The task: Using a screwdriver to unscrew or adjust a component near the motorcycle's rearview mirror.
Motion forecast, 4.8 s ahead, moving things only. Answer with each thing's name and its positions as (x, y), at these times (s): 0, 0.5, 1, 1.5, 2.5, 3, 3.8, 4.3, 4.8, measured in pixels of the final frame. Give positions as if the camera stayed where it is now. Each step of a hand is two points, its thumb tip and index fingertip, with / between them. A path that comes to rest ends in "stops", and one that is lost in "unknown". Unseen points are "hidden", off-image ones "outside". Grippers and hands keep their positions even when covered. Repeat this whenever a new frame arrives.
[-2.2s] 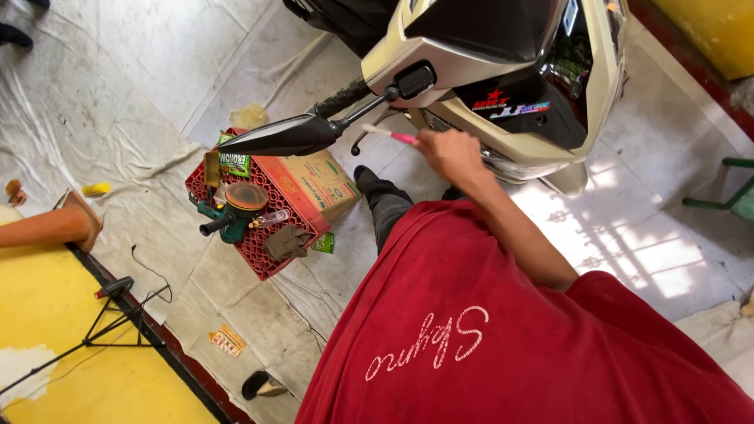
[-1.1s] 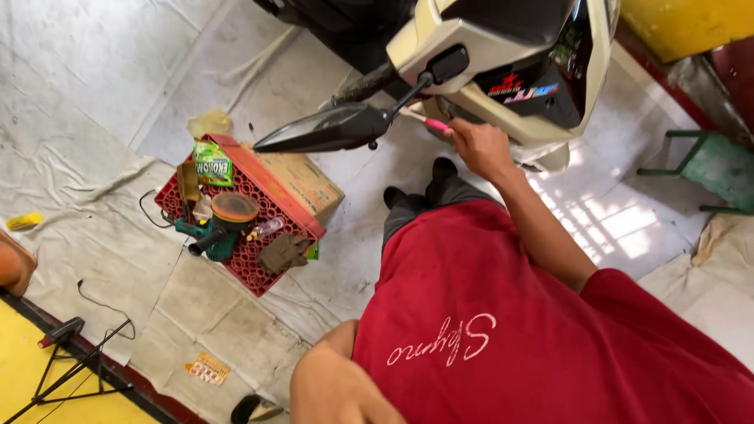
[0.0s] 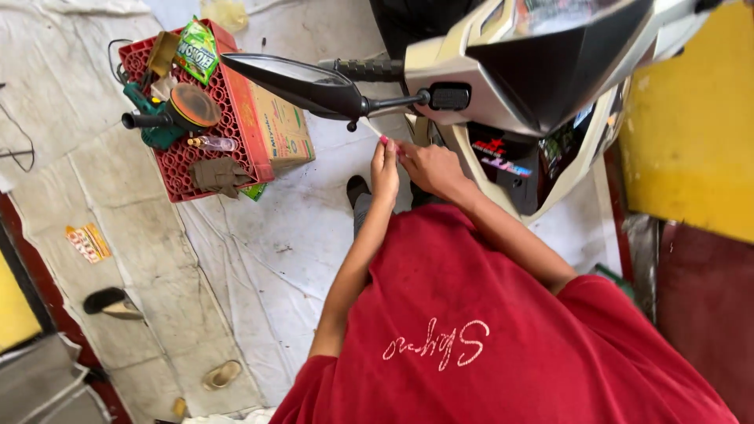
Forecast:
pink and white toothbrush: (383, 139) (383, 138) (341, 147) (350, 142) (348, 145) (344, 148) (344, 147) (376, 144) (376, 140)
left hand: (390, 141)/(400, 144) (383, 150)/(393, 159) (354, 158)/(363, 156) (354, 155)/(369, 167) (353, 158)/(367, 169) (346, 161)/(363, 170) (349, 159)/(364, 168) (365, 158)/(382, 168) (372, 156)/(386, 165)
right hand: (400, 160)/(400, 146) (485, 15)/outside (378, 59)/(387, 50) (350, 58)/(369, 53) (327, 85)/(341, 64) (326, 85)/(338, 65) (324, 82)/(335, 64) stops

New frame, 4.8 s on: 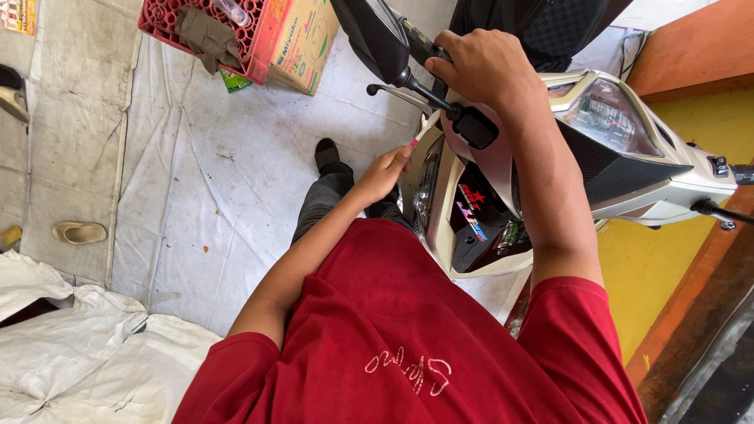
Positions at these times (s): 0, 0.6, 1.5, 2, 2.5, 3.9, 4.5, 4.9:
pink and white toothbrush: (417, 138) (404, 132) (415, 135) (406, 131) (398, 126) (420, 132) (405, 117) (419, 122)
left hand: (404, 149)/(406, 164) (396, 142)/(396, 162) (398, 145)/(403, 161) (393, 139)/(395, 156) (385, 134)/(386, 153) (411, 137)/(405, 157) (400, 125)/(400, 147) (413, 129)/(410, 139)
right hand: (428, 60)/(447, 47) (428, 58)/(446, 45) (428, 59)/(446, 45) (428, 60)/(446, 46) (429, 61)/(448, 48) (433, 45)/(438, 23) (435, 36)/(428, 16) (431, 44)/(429, 16)

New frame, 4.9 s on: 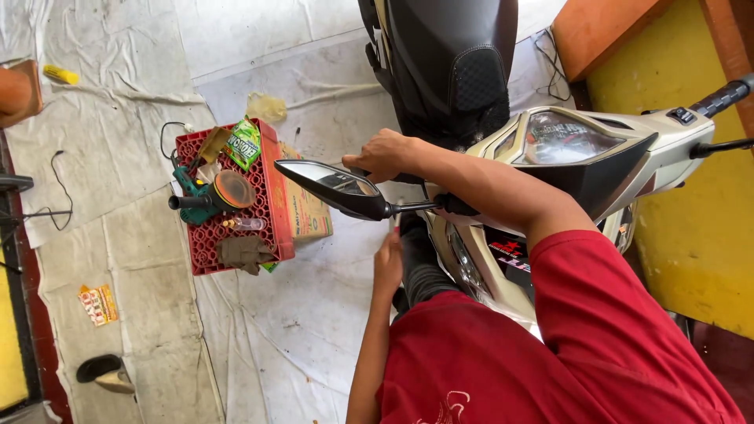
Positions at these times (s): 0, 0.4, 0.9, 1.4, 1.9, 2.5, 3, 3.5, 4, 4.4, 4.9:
pink and white toothbrush: (396, 227) (402, 228) (392, 232) (371, 230) (380, 230) (367, 234) (336, 244) (394, 230) (399, 230) (403, 228) (394, 226)
left hand: (394, 237)/(398, 242) (399, 235)/(403, 250) (389, 238)/(393, 254) (372, 237)/(378, 254) (380, 239)/(387, 256) (369, 242)/(374, 250) (342, 253)/(355, 270) (387, 239)/(392, 246) (394, 240)/(397, 246) stops
right hand: (365, 180)/(353, 165) (366, 178)/(351, 163) (362, 178)/(349, 166) (355, 175)/(348, 163) (363, 175)/(348, 161) (362, 174)/(349, 161) (358, 176)/(353, 163) (355, 175)/(348, 160) (358, 177)/(347, 161) (348, 172)/(344, 159) (352, 174)/(342, 164)

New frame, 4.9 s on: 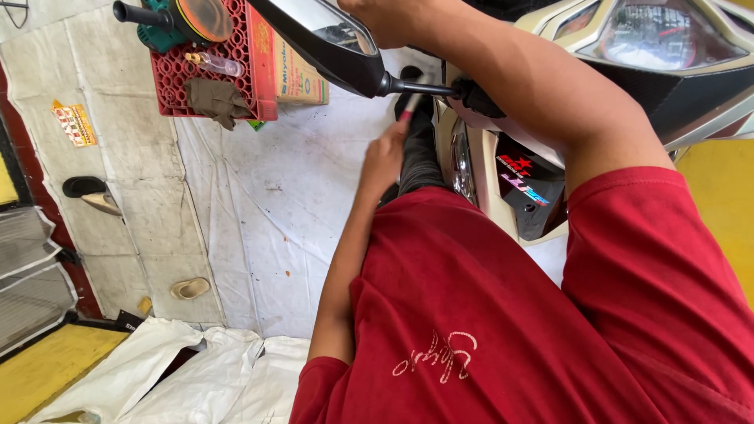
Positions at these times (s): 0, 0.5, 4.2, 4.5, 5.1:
pink and white toothbrush: (406, 114) (386, 111) (375, 120) (375, 117) (384, 122)
left hand: (404, 127)/(406, 133) (391, 120)/(397, 126) (373, 128)/(380, 138) (377, 129)/(382, 135) (376, 129)/(376, 130)
right hand: (366, 31)/(355, 12) (363, 44)/(356, 27) unknown

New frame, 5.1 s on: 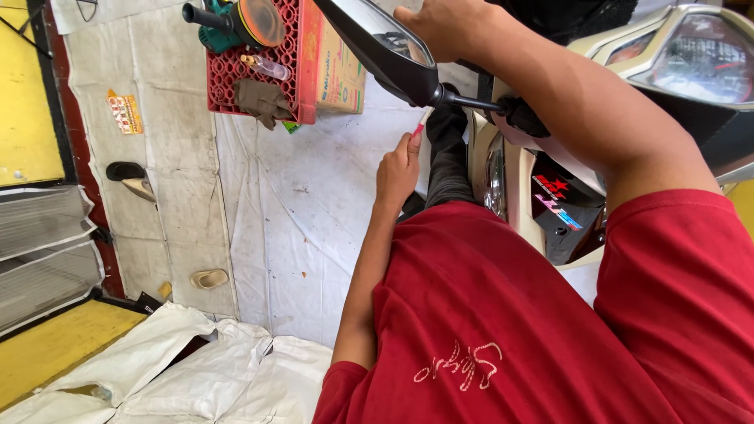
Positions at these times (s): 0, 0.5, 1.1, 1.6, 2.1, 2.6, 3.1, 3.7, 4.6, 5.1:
pink and white toothbrush: (419, 127) (399, 125) (397, 127) (399, 120) (403, 119) (405, 126) (416, 127) (443, 124) (445, 124) (432, 128)
left hand: (412, 133)/(410, 135) (396, 133)/(395, 140) (393, 136)/(393, 145) (394, 131)/(398, 142) (395, 133)/(400, 135) (399, 141)/(404, 148) (406, 137)/(411, 143) (426, 140)/(429, 142) (437, 143)/(438, 152) (426, 142)/(430, 151)
right hand: (418, 40)/(414, 18) (423, 43)/(409, 15) (426, 37)/(401, 4) (448, 36)/(423, 14) (460, 39)/(446, 10) (411, 47)/(381, 36) (409, 55)/(387, 28) (419, 98)/(399, 30) (442, 59)/(438, 31) (438, 64)/(440, 25)

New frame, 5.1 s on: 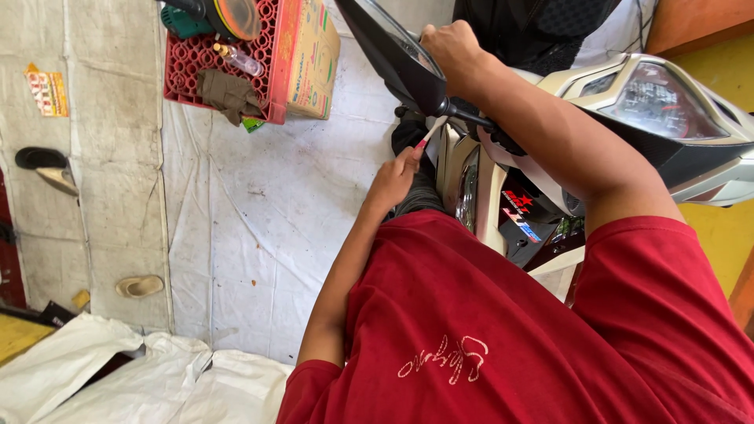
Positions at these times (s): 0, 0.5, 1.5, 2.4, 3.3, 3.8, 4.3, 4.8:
pink and white toothbrush: (425, 140) (437, 143) (403, 132) (393, 130) (397, 131) (405, 136) (410, 139) (394, 133)
left hand: (420, 153)/(420, 162) (424, 153)/(418, 163) (401, 145)/(398, 158) (392, 141)/(394, 157) (393, 142)/(394, 154) (397, 144)/(401, 157) (403, 145)/(405, 160) (393, 142)/(396, 159)
right hand: (435, 83)/(439, 49) (434, 82)/(443, 49) (429, 75)/(413, 29) (428, 80)/(408, 39) (438, 100)/(417, 49) (440, 105)/(422, 53) (444, 108)/(420, 58) (439, 107)/(424, 61)

